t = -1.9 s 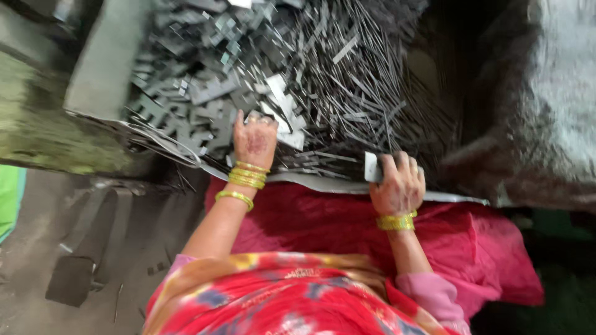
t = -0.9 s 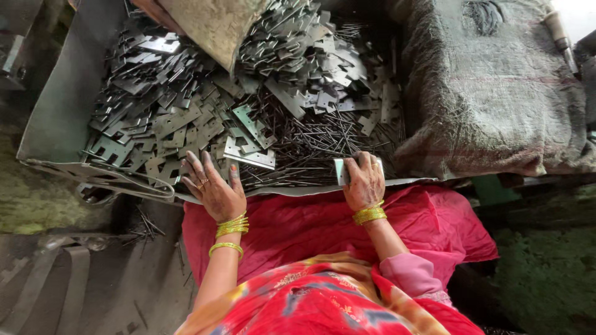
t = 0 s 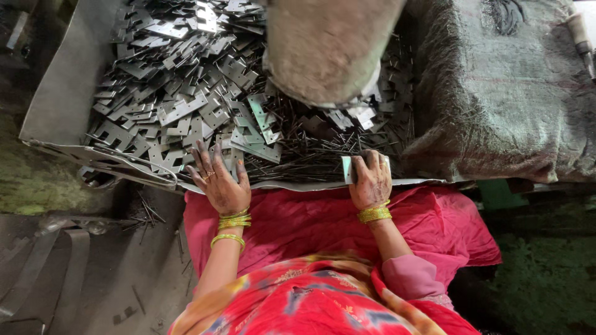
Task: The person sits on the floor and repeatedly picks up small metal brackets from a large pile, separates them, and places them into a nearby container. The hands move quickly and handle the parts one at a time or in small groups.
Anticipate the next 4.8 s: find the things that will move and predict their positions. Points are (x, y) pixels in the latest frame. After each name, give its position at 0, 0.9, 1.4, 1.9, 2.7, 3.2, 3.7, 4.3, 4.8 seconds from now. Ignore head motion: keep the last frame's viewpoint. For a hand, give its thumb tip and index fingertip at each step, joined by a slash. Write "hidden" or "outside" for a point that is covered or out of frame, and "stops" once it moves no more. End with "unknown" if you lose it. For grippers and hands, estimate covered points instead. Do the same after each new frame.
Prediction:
steel hinge plate: (348, 169) (343, 174) (345, 174) (348, 172) (408, 143) (426, 154) (416, 160) (426, 139) (409, 148)
left hand: (240, 161)/(217, 143) (265, 142)/(275, 134) (265, 142)/(269, 129) (211, 139)/(227, 128) (413, 107)/(425, 85) (357, 107)/(356, 108) (366, 122)/(366, 122) (244, 118)/(224, 109) (213, 116)/(200, 111)
right hand: (352, 171)/(354, 157) (346, 169)/(349, 160) (346, 173)/(347, 160) (351, 169)/(351, 158) (391, 145)/(394, 146) (411, 152)/(397, 150) (411, 154)/(397, 153) (427, 132)/(414, 128) (298, 150)/(299, 153)

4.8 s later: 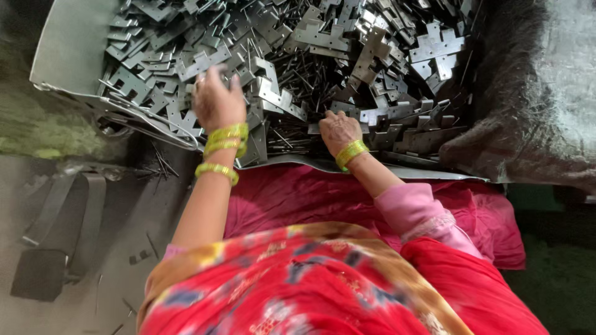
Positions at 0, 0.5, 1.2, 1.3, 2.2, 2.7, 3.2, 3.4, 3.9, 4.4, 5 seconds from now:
steel hinge plate: (462, 144) (441, 150) (357, 140) (351, 138) (357, 126) (367, 145) outside outside hidden hidden hidden
steel hinge plate: hidden hidden hidden hidden hidden hidden hidden hidden hidden (343, 43) (223, 108)
left hand: (239, 79)/(225, 71) (325, 61)/(326, 26) (285, 117)/(285, 110) (280, 112)/(275, 104) (337, 145)/(328, 132) (326, 138)/(324, 123) (257, 74)/(253, 68) (276, 101)/(270, 96) (257, 102)/(253, 97) (298, 59)/(296, 59) (208, 122)/(205, 119)
right hand: (325, 126)/(326, 129) (450, 127)/(439, 121) (347, 133)/(344, 120) (342, 132)/(338, 120) (344, 128)/(342, 115) (376, 155)/(379, 146) (544, 45)/(574, 42) (353, 107)/(346, 103) (312, 107)/(312, 105) (351, 98)/(351, 93) (314, 110)/(310, 108)

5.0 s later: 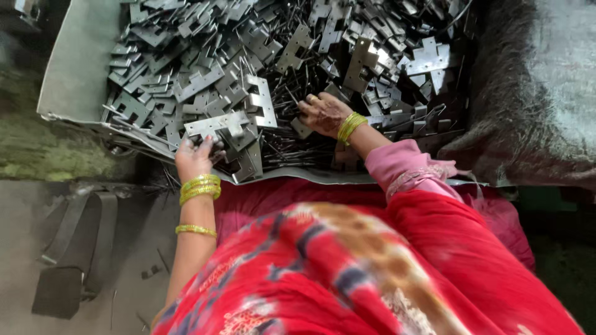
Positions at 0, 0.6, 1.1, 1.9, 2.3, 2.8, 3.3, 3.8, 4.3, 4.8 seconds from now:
steel hinge plate: (216, 126) (358, 127) (352, 133) (587, 39) (580, 64) hidden hidden hidden hidden hidden
steel hinge plate: hidden hidden hidden (254, 51) (307, 119) (385, 131) (384, 131) (374, 140) (369, 130) (343, 153)
left hand: (206, 137)/(204, 134) (346, 107)/(345, 96) (335, 149)/(331, 140) (215, 65)/(224, 52) (283, 119)/(287, 109) (317, 87)/(321, 85) (324, 65)/(327, 64) (316, 106)/(315, 97) (350, 116)/(338, 92) (309, 138)/(311, 123)
right hand: (310, 120)/(306, 118) (375, 94)/(346, 97) (355, 107)/(358, 100) (504, 47)/(570, 10) (317, 140)/(308, 129) (378, 116)/(376, 108) (375, 115)/(368, 115) (366, 125)/(362, 120) (365, 117)/(357, 112) (367, 148)/(365, 139)

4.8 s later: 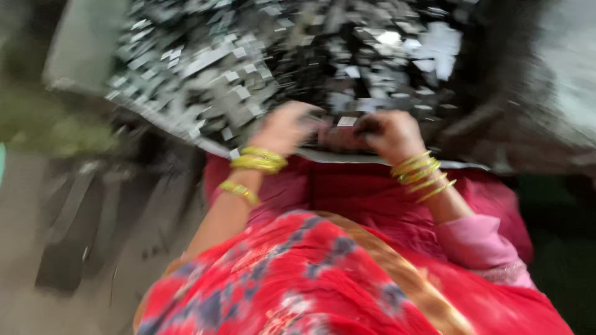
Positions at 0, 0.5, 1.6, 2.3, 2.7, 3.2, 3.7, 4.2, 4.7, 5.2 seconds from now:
steel hinge plate: (340, 137) outside outside outside outside outside hidden hidden hidden hidden
steel hinge plate: hidden hidden (515, 36) (362, 116) (364, 130) (331, 129) (581, 39) (562, 46) (571, 35) hidden
steel hinge plate: hidden hidden hidden hidden hidden hidden hidden (234, 140) (231, 126) (296, 105)
left hand: (309, 126)/(311, 110) (210, 74)/(207, 63) (364, 106)/(353, 97) (270, 83)/(258, 69) (366, 109)/(368, 87) (317, 149)/(318, 141) (255, 106)/(243, 95) (240, 119)/(242, 94) (229, 109)/(225, 98) (269, 91)/(271, 86)
right hand: (367, 137)/(365, 128) (582, 40)/outside (465, 45)/(473, 40) (352, 105)/(351, 100) (387, 98)/(358, 106) (335, 118)/(356, 89) (588, 51)/outside (580, 48)/outside (558, 52)/outside (390, 99)/(406, 68)

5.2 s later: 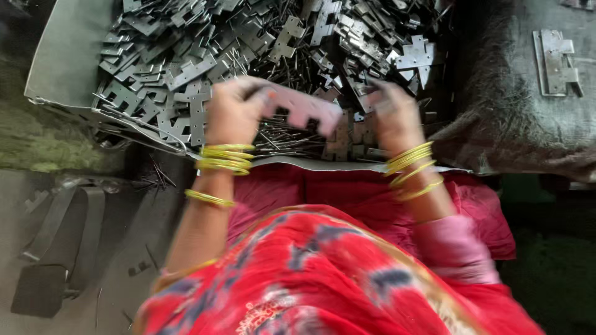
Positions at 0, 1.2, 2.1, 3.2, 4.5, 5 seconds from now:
steel hinge plate: (298, 107) (334, 100) (437, 83) (327, 115) (579, 51) hidden
steel hinge plate: hidden hidden hidden hidden (335, 104) (387, 101)
left hand: (271, 95)/(273, 89) (315, 125)/(320, 109) (328, 119)/(329, 115) (317, 136)/(315, 130) (304, 126)/(312, 111) (260, 141)/(255, 134)
right hand: (384, 101)/(398, 72) (328, 104)/(327, 91) (438, 74)/(432, 73) (324, 110)/(325, 103) (376, 115)/(354, 117) (371, 100)/(367, 104)

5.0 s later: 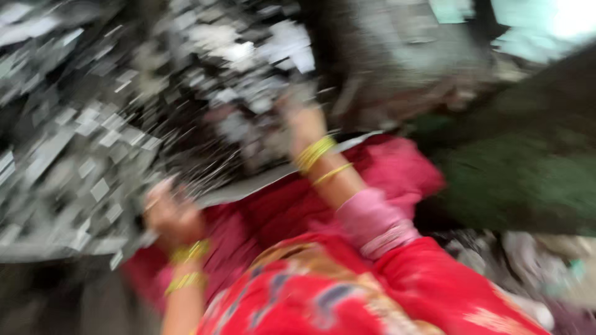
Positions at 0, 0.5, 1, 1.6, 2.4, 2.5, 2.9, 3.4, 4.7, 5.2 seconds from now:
steel hinge plate: (298, 98) (342, 90) (396, 81) (324, 128) (267, 124) (261, 125) (266, 170) (475, 9) (435, 16) (435, 16)
steel hinge plate: hidden hidden hidden hidden hidden hidden hidden hidden (385, 62) (282, 131)
left hand: (185, 182)/(177, 177) (189, 186)/(186, 172) (267, 67)/(226, 63) (229, 126)/(219, 133) (276, 167)/(271, 152) (259, 160)/(251, 148) (248, 184)/(245, 169) (150, 180)/(135, 173) (241, 97)/(240, 95) (210, 135)/(206, 128)
right hand: (283, 101)/(282, 106) (218, 94)/(221, 97) (392, 58)/(394, 55) (317, 112)/(309, 107) (265, 121)/(253, 118) (257, 128)/(249, 121) (282, 166)/(274, 152) (422, 14)/outside (355, 62)/(356, 54) (277, 119)/(273, 115)

